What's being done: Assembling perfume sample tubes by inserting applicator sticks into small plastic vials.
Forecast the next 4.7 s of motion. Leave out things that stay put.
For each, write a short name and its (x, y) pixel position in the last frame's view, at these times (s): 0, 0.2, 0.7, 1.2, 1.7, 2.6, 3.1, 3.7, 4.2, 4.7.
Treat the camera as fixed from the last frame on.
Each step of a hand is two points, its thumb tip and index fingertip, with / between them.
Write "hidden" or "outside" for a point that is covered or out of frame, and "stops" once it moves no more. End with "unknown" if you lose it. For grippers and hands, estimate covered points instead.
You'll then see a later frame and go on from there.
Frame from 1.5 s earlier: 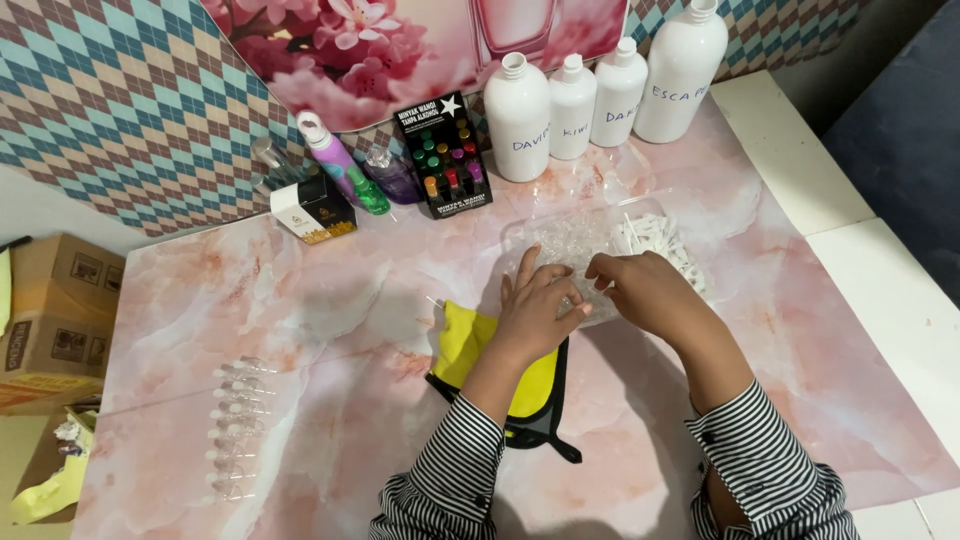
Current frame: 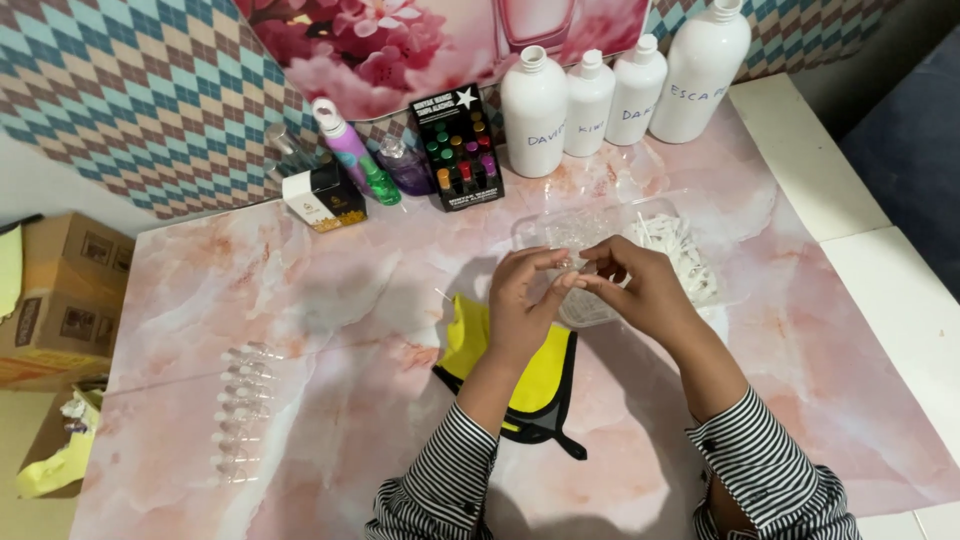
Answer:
small clear plastic vials: (573, 266) (525, 290) (405, 323) (388, 321) (405, 314) (407, 319) (422, 318) (412, 314) (435, 319) (416, 312)
yellow cloth with black trim: (511, 372) (511, 372) (499, 386) (500, 388) stops
left hand: (571, 272)/(567, 251) (529, 290)/(532, 271) (412, 308)/(413, 292) (382, 316)/(384, 301) (390, 308)/(411, 301) (408, 304)/(414, 297) (445, 311)/(430, 302) (426, 306)/(414, 288) (453, 315)/(447, 296) (415, 302)/(419, 302)
right hand: (579, 283)/(585, 258) (535, 302)/(536, 272) (452, 401)/(448, 366) (444, 323)/(441, 316) (429, 356)/(433, 341) (477, 320)/(474, 314) (470, 322)/(471, 316) (478, 306)/(479, 299) (469, 310)/(463, 309) (466, 300)/(461, 299)

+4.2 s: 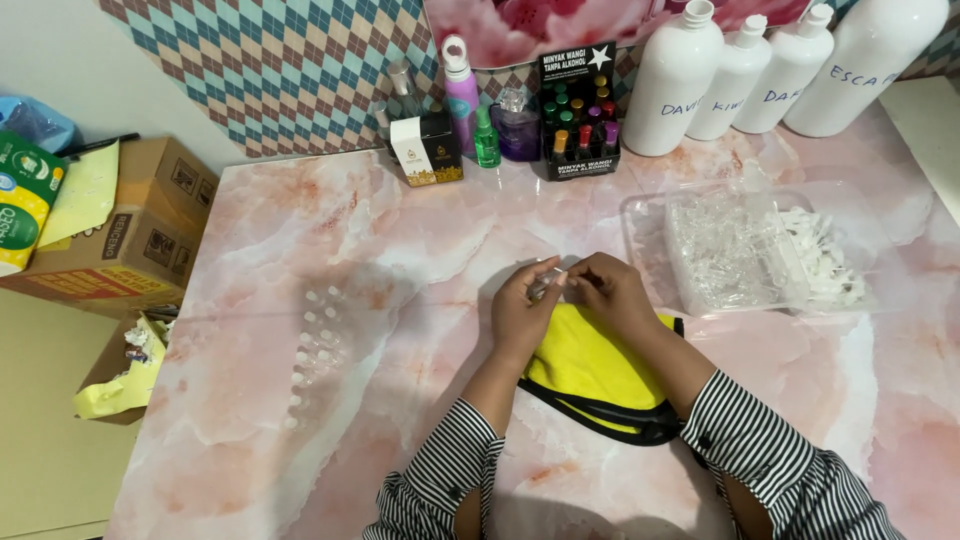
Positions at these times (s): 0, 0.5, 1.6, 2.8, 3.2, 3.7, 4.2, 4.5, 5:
small clear plastic vials: (543, 282) (522, 273) (543, 272) (555, 278) (555, 283) (546, 270) (555, 272) (562, 278) (544, 270)
thin white applicator stick: (564, 273) (556, 264) (568, 269) (572, 268) (576, 270) (582, 261) (591, 261) (574, 255) (583, 259)
left hand: (565, 279)/(558, 259) (524, 261)/(525, 263) (562, 279)/(546, 266) (576, 287)/(558, 271) (578, 286)/(563, 266) (554, 270)/(545, 256) (549, 266)/(548, 261) (570, 277)/(558, 268) (551, 267)/(544, 261)
right hand: (574, 280)/(568, 278) (576, 267)/(570, 266) (577, 269)/(581, 256) (591, 256)/(601, 258) (596, 255)/(606, 258) (605, 246)/(616, 250) (609, 243)/(622, 250) (598, 247)/(610, 256) (608, 242)/(620, 251)

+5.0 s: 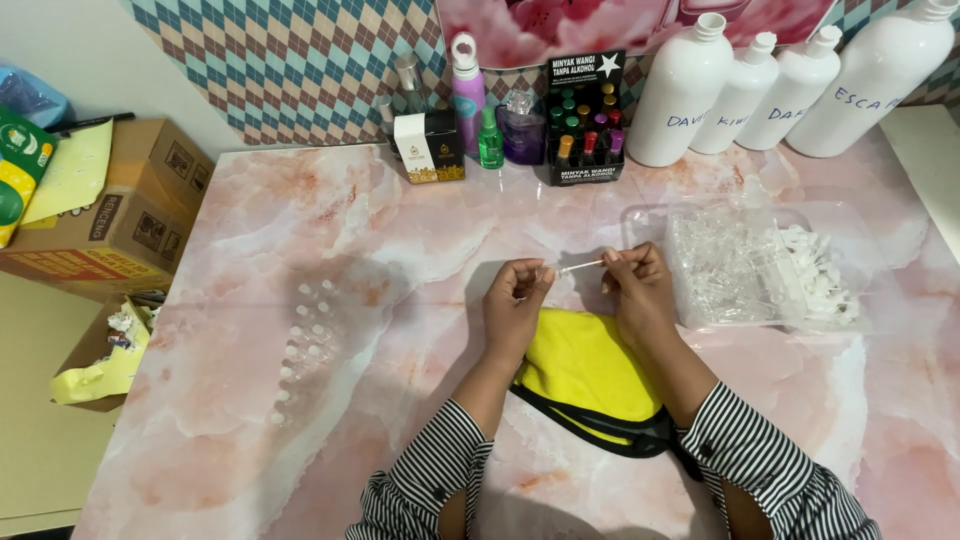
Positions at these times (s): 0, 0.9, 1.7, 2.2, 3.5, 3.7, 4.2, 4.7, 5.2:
small clear plastic vials: (543, 274) (547, 282) (558, 287) (555, 284) (559, 286) (548, 289) (559, 287) (563, 272) (558, 277)
thin white applicator stick: (582, 266) (577, 274) (576, 280) (584, 277) (583, 275) (575, 283) (587, 272) (597, 267) (591, 272)
left hand: (551, 272)/(544, 265) (566, 285)/(552, 263) (556, 275)/(561, 285) (569, 287)/(558, 273) (572, 288)/(566, 279) (553, 277)/(560, 270) (572, 296)/(561, 270) (556, 274)/(555, 263) (555, 270)/(561, 270)
right hand: (609, 249)/(620, 259) (599, 258)/(613, 268) (585, 263)/(599, 269) (605, 251)/(613, 263) (598, 258)/(609, 267) (591, 261)/(603, 268) (607, 249)/(616, 261) (622, 243)/(628, 254) (616, 247)/(624, 257)

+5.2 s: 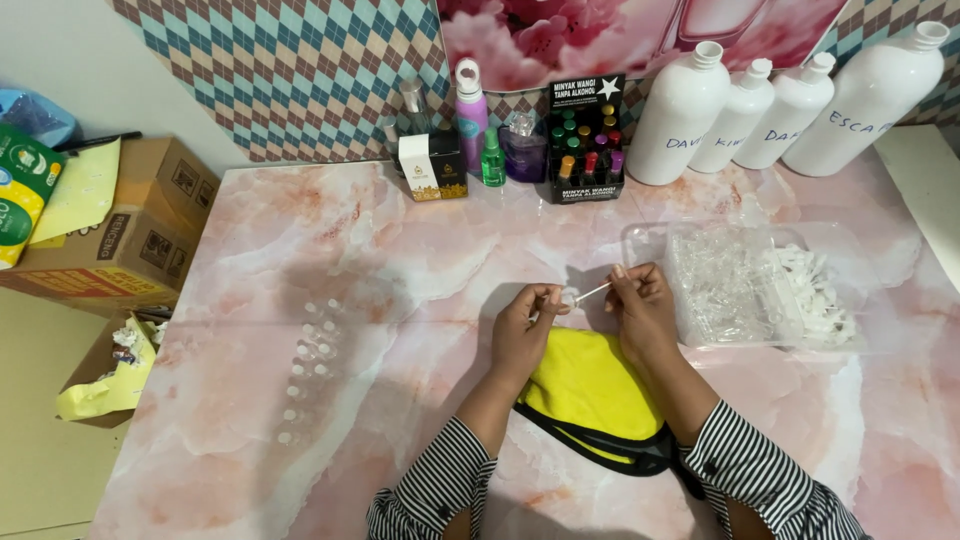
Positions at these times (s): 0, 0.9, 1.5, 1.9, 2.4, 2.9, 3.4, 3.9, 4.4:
small clear plastic vials: (561, 300) (560, 300) (555, 301) (553, 294) (563, 305) (565, 304) (532, 289) (538, 292) (555, 294)
thin white applicator stick: (593, 293) (576, 294) (585, 291) (582, 289) stops
left hand: (558, 294)/(564, 292) (574, 310)/(558, 287) (568, 304)/(560, 286) (561, 298)/(552, 281) (577, 310)/(567, 294) (572, 304)/(570, 307) (543, 293)/(529, 270) (545, 287)/(538, 278) (568, 304)/(543, 282)
right hand: (617, 268)/(625, 277) (592, 282)/(606, 291) (594, 281)/(609, 277) (600, 273)/(616, 281) (590, 284)/(607, 291) (587, 285)/(604, 291) (591, 282)/(607, 289) (599, 276)/(615, 286) (584, 287)/(601, 296)

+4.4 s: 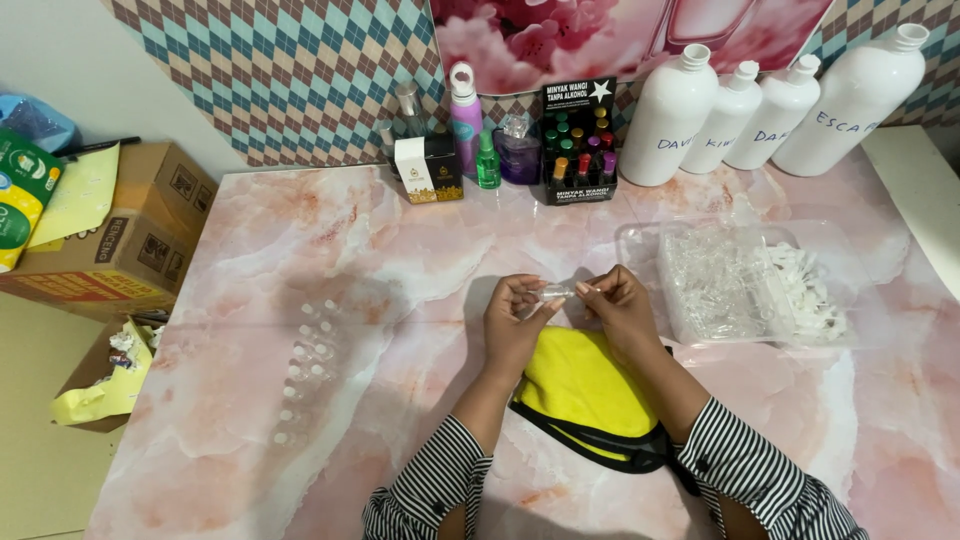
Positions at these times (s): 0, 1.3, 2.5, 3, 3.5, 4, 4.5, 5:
left hand: (563, 302)/(539, 281) (545, 292)/(559, 281) (550, 287)/(554, 281) (553, 289)/(564, 288) (562, 294)/(556, 274) (566, 301)/(559, 279) (568, 301)/(561, 279) (537, 282)/(541, 272)
right hand: (580, 285)/(596, 294) (580, 284)/(592, 292) (587, 283)/(597, 281) (590, 281)/(602, 282) (590, 282)/(601, 284) (586, 282)/(600, 289) (602, 273)/(613, 282) (605, 269)/(616, 277)

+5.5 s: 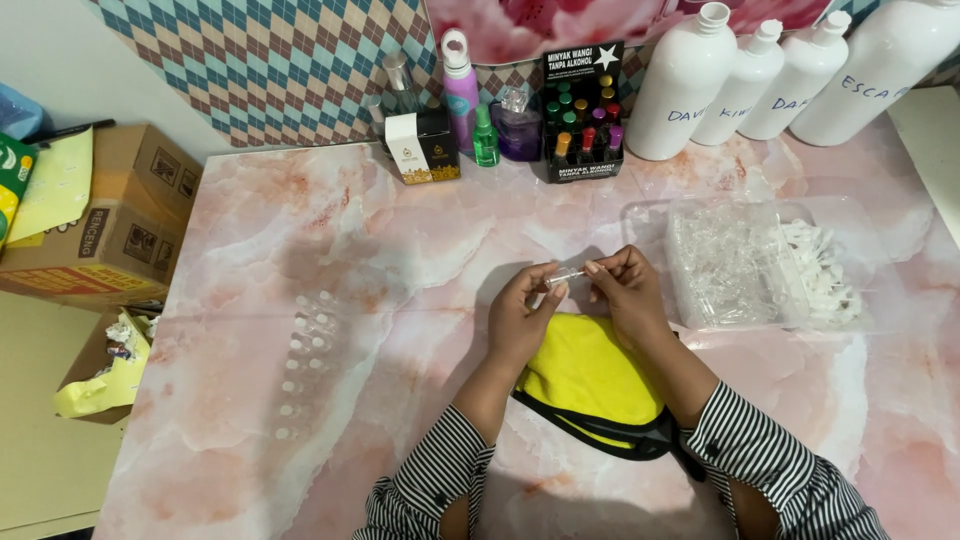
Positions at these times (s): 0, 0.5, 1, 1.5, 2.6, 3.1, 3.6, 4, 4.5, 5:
small clear plastic vials: (557, 279) (555, 283) (539, 268) (548, 274) stops
thin white applicator stick: (573, 274) (573, 275) (579, 262) (575, 268) (576, 271) (578, 272) (590, 262) (590, 263) (581, 264) (574, 273)
left hand: (566, 288)/(557, 266) (568, 291)/(558, 269) (544, 274)/(537, 255) (559, 283)/(551, 263) (567, 289)/(558, 269) (570, 291)/(559, 268) (558, 280)/(554, 265) (556, 278)/(554, 264) (562, 283)/(557, 266) (561, 286)/(553, 263)
right hand: (590, 264)/(602, 269) (592, 262)/(605, 269) (608, 250)/(617, 259) (600, 256)/(611, 263) (598, 258)/(609, 257) (601, 255)/(612, 255) (614, 248)/(625, 251) (612, 247)/(624, 251) (603, 251)/(617, 254) (588, 263)/(602, 267)

